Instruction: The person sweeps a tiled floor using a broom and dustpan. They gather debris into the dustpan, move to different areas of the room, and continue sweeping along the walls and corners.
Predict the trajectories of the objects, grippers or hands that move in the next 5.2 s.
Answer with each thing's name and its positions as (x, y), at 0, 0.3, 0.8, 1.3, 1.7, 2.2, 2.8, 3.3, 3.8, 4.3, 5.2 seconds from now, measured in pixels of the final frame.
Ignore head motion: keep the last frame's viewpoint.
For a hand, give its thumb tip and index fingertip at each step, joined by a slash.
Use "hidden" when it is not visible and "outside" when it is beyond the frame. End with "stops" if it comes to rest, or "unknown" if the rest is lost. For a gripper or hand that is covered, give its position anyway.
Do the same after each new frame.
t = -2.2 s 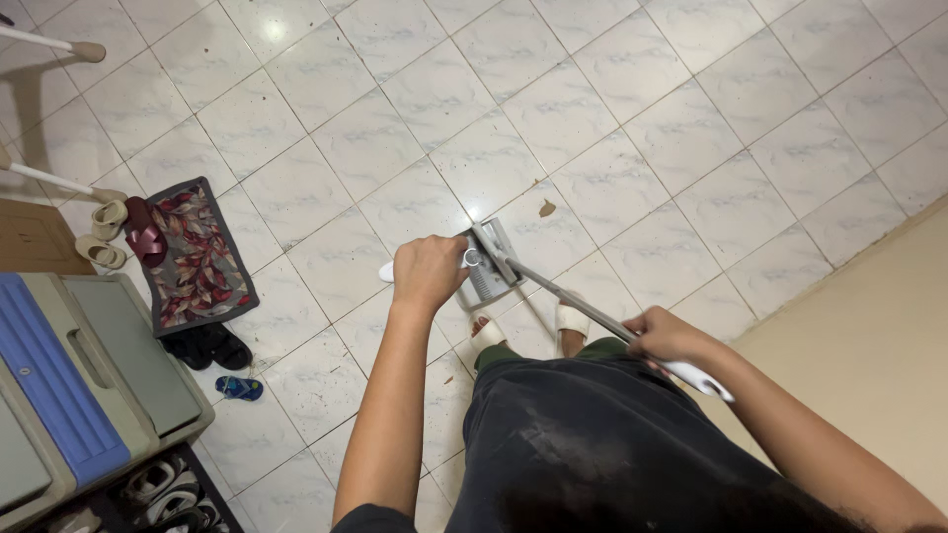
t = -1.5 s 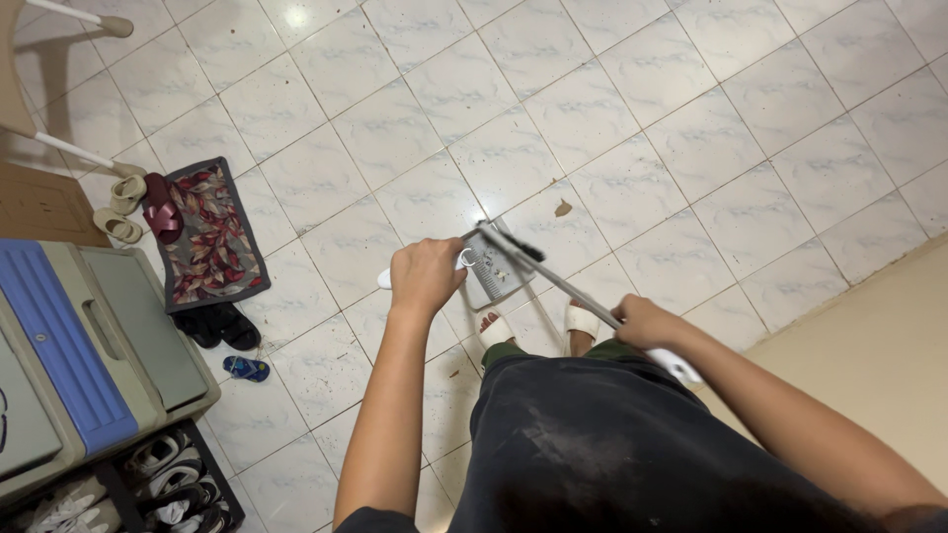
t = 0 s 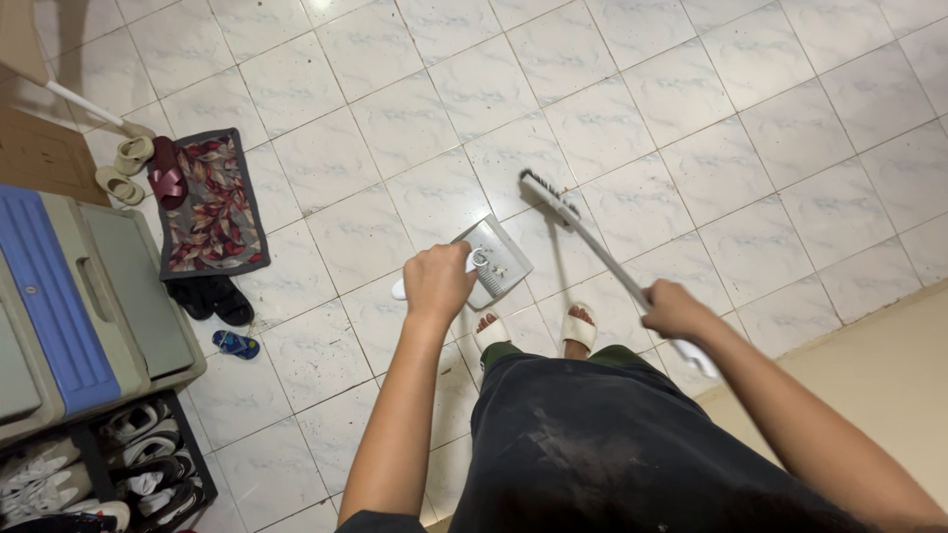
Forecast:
broom with metal pole and white grip: (607, 261) (557, 306) (619, 286) (675, 235) (660, 250) (581, 252) (585, 272) (596, 295) (611, 306) (634, 291) (600, 273)
gray long-handled dustpan: (492, 262) (485, 268) (500, 253) (549, 201) (552, 196) stops
left hand: (472, 272)/(466, 258) (465, 277)/(469, 254) (431, 310)/(431, 298) (471, 338)/(465, 330) (472, 334)/(476, 314) (538, 309)/(535, 295) (550, 311)/(546, 293) (559, 302)/(552, 282) stops
right hand: (647, 319)/(643, 308) (608, 352)/(601, 334) (685, 357)/(679, 327) (728, 326)/(725, 292) (712, 337)/(708, 300) (596, 326)/(600, 316) (615, 353)/(617, 341) (633, 372)/(633, 360) (667, 393)/(657, 358) (696, 391)/(683, 345) (635, 346)/(637, 336)

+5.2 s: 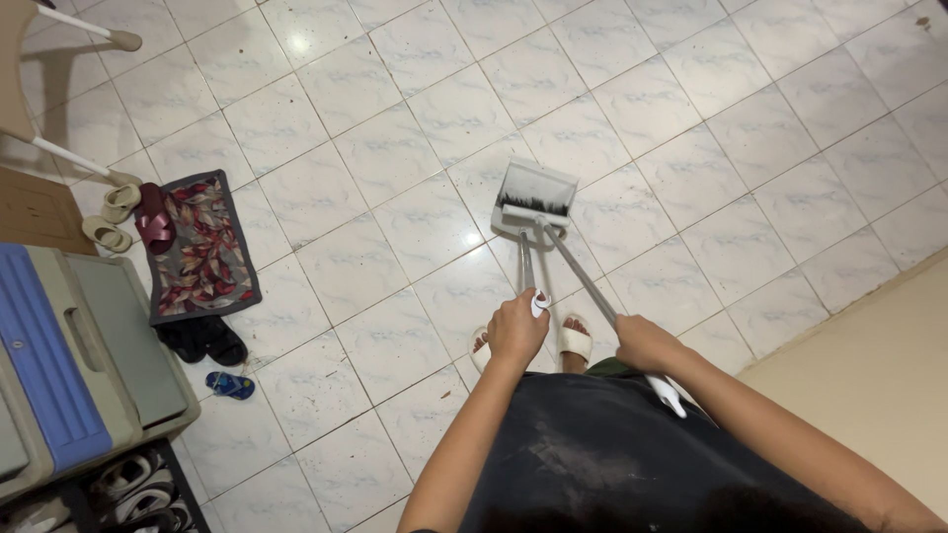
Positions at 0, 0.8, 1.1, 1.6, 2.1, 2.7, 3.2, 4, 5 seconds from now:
broom with metal pole and white grip: (585, 280) (621, 286) (610, 244) (591, 259) (610, 281) (648, 278) (648, 251) (594, 282) (630, 239)
right hand: (626, 348)/(627, 339) (692, 358)/(680, 324) (664, 308)/(655, 275) (635, 315)/(632, 307) (667, 346)/(661, 318) (723, 352)/(715, 323) (706, 327)/(697, 299) (645, 348)/(643, 339) (698, 312)/(695, 284)

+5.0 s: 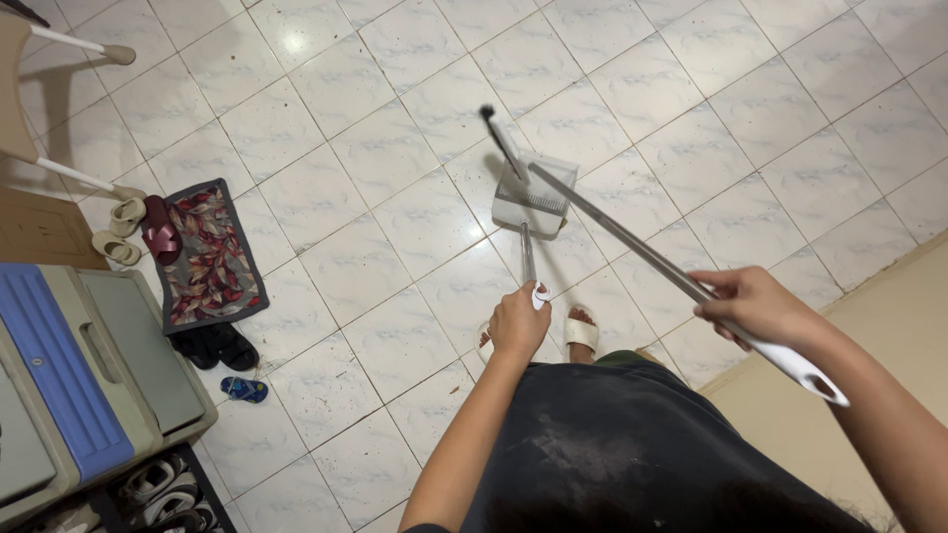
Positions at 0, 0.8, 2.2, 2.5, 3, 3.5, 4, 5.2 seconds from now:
broom with metal pole and white grip: (622, 234) (608, 265) (669, 237) (638, 223) (575, 241) (612, 257) (610, 231) (707, 237)
gray long-handled dustpan: (533, 198) (529, 198) (533, 197) (534, 196) (535, 196) (533, 197) (532, 198) (572, 212)
left hand: (544, 305)/(537, 286) (545, 303)/(537, 284) (545, 302)/(540, 285) (546, 301)/(540, 284) (547, 302)/(540, 285) (545, 301)/(540, 286) (546, 301)/(539, 283) (594, 285)/(586, 264)
right hand: (693, 307)/(691, 277) (661, 332)/(658, 313) (739, 313)/(732, 293) (687, 292)/(682, 266) (618, 297)/(615, 277) (673, 325)/(665, 303) (673, 308)/(668, 282) (797, 349)/(782, 314)

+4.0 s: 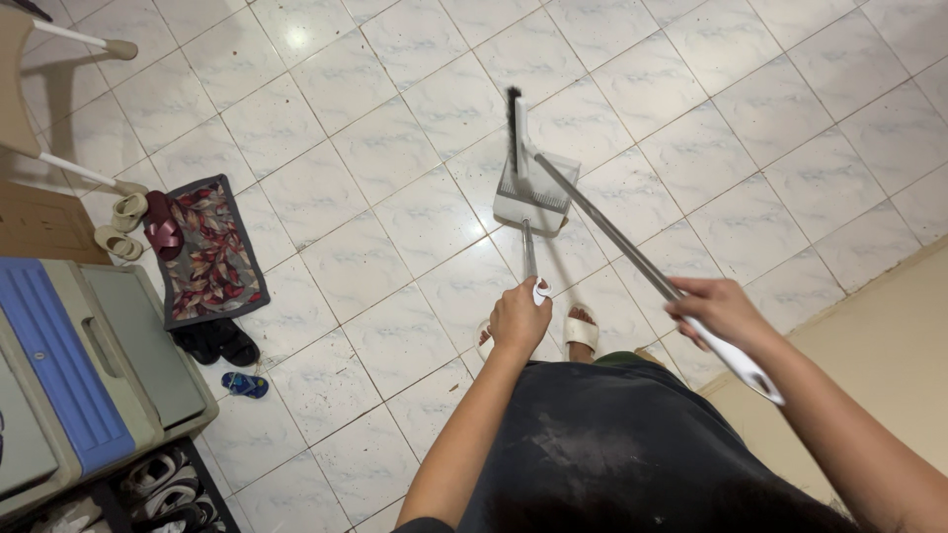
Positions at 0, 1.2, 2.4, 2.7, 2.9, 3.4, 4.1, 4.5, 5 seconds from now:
broom with metal pole and white grip: (610, 231) (708, 239) (782, 151) (623, 164) (509, 251) (363, 492) outside outside outside
gray long-handled dustpan: (533, 197) (589, 208) (678, 285) stops
left hand: (545, 301)/(538, 282) (593, 285)/(586, 265) (705, 255)/(711, 206) (561, 321)/(542, 298) (505, 400)/(482, 390) outside outside outside outside
right hand: (672, 310)/(668, 283) (796, 354)/(782, 317) (925, 254)/(897, 223) (774, 203)/(751, 179) (648, 257)/(629, 241) (434, 455)/(427, 427) outside outside outside

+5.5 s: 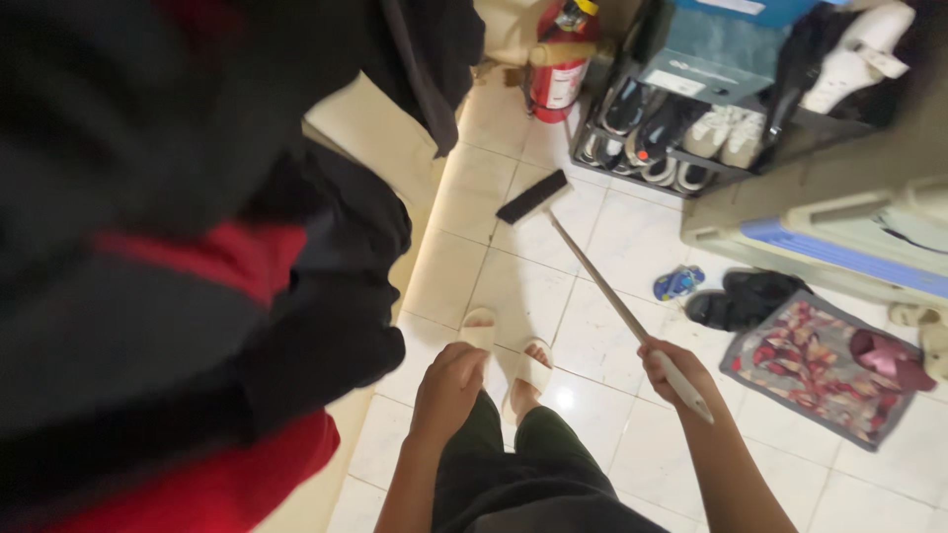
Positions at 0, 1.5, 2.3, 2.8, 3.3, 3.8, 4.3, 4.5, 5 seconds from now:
broom with metal pole and white grip: (598, 281) (597, 240) (576, 182) (570, 288) (648, 367) (583, 228) (517, 321) (504, 379) (525, 452)
left hand: (478, 368)/(483, 355) outside outside outside outside outside outside outside outside
right hand: (650, 336)/(645, 347) (651, 265)/(655, 266) (624, 209)/(632, 209) (638, 313)/(629, 300) (792, 398)/(760, 363) (631, 246)/(636, 242) (569, 354)/(566, 342) (561, 399)/(549, 387) (595, 450)/(574, 436)

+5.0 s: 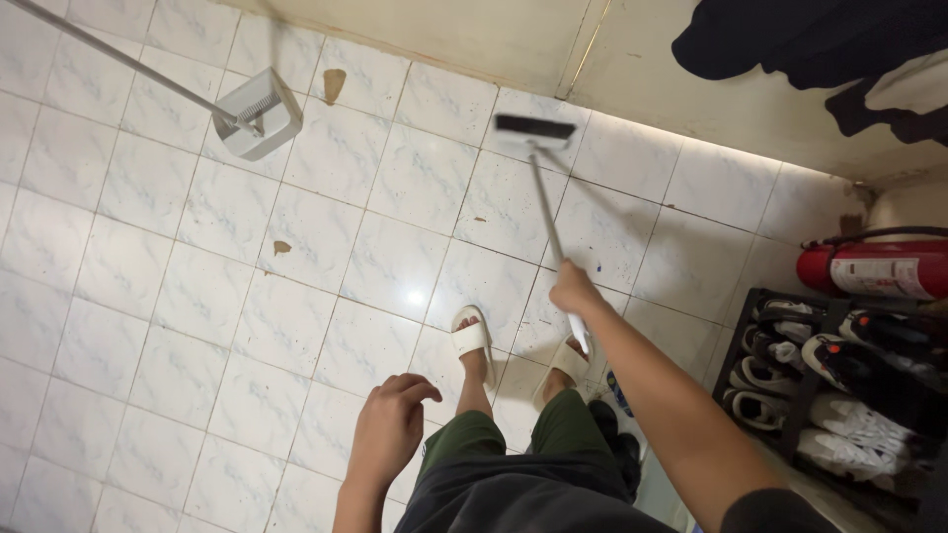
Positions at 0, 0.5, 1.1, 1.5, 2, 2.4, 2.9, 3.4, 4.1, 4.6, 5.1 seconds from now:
broom with metal pole and white grip: (548, 218) (530, 254) (475, 152) (477, 222) (475, 141) (468, 215) (416, 110) (470, 219) (677, 325) (753, 397) (695, 331)
left hand: (413, 406)/(434, 400) (358, 400)/(381, 389) (289, 402)/(313, 388) (314, 367)/(335, 361) (273, 394)/(295, 384) (275, 374)/(297, 363) (259, 391)/(277, 380) (281, 368)/(294, 342) (406, 344)/(429, 329) (474, 374)/(502, 363) (477, 386)/(505, 373)
right hand: (560, 286)/(563, 268) (570, 328)/(569, 294) (479, 210)/(488, 210) (522, 286)/(520, 266) (499, 184)/(505, 183) (509, 279)/(512, 254) (431, 155)/(435, 157) (512, 281)/(512, 254) (693, 450)/(711, 424) (764, 448)/(755, 453) (679, 365)/(676, 369)

